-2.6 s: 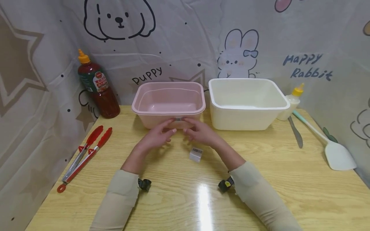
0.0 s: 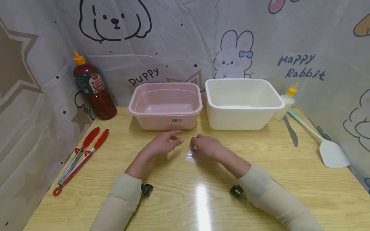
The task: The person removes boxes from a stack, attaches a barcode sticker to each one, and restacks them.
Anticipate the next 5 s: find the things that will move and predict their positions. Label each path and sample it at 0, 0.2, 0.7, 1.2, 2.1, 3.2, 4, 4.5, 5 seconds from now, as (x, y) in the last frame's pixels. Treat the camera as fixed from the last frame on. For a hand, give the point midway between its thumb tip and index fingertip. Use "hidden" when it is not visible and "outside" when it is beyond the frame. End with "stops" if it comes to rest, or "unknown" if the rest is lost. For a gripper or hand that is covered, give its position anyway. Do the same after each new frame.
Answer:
barcode sticker: (194, 150) (194, 150) (193, 149) (193, 149) (196, 149) (209, 125) stops
white sticker backing paper: (192, 156) (191, 156) (191, 155) (192, 155) (194, 155) (209, 131) (206, 131) stops
left hand: (183, 135) (183, 135) (183, 135) (183, 136) (185, 138) (205, 133) (203, 130) stops
right hand: (192, 151) (192, 151) (193, 150) (195, 149) (196, 148) (207, 123) (204, 126) (204, 127) (206, 121)

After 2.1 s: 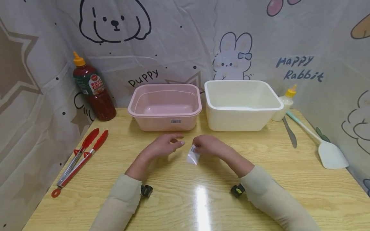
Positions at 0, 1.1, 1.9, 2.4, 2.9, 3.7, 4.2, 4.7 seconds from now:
barcode sticker: (195, 150) (208, 127) (205, 126) (204, 128) (205, 127) (209, 123) (213, 123) (213, 123)
white sticker backing paper: (193, 156) (209, 131) (206, 132) (204, 134) (205, 133) (207, 135) (206, 137) (200, 155)
left hand: (184, 139) (204, 134) (202, 131) (201, 131) (201, 132) (202, 135) (202, 138) (199, 146)
right hand: (195, 149) (206, 124) (204, 127) (203, 128) (206, 123) (210, 124) (213, 121) (214, 121)

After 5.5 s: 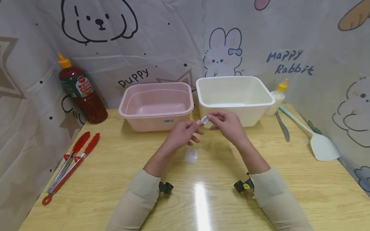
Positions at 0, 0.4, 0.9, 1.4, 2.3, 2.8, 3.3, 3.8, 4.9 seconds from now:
barcode sticker: (205, 121) (202, 121) (207, 122) (216, 121) (225, 116) stops
left hand: (201, 124) (199, 121) (202, 122) (211, 120) (220, 116) stops
right hand: (206, 116) (204, 118) (210, 120) (220, 121) (228, 117) (229, 116) (229, 115) (229, 115) (231, 112)

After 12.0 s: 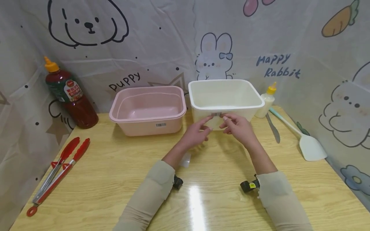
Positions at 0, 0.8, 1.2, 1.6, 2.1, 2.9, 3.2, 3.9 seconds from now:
left hand: (212, 121) (213, 122) (212, 119) (212, 119) (209, 120) (161, 113) (135, 106) (111, 106)
right hand: (220, 117) (219, 118) (220, 115) (215, 117) (221, 116) (244, 104) (258, 95) (260, 91)

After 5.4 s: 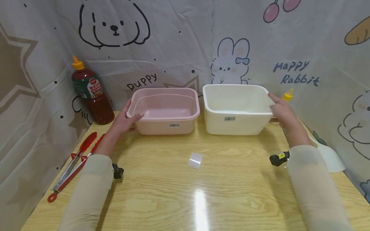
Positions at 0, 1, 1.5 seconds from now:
pink plastic tub: (164, 111) (169, 111) (172, 111)
white plastic tub: (239, 109) (244, 90) (237, 79)
barcode sticker: (230, 119) (233, 99) (226, 85)
left hand: (138, 106) (144, 106) (147, 106)
right hand: (267, 100) (277, 77) (272, 69)

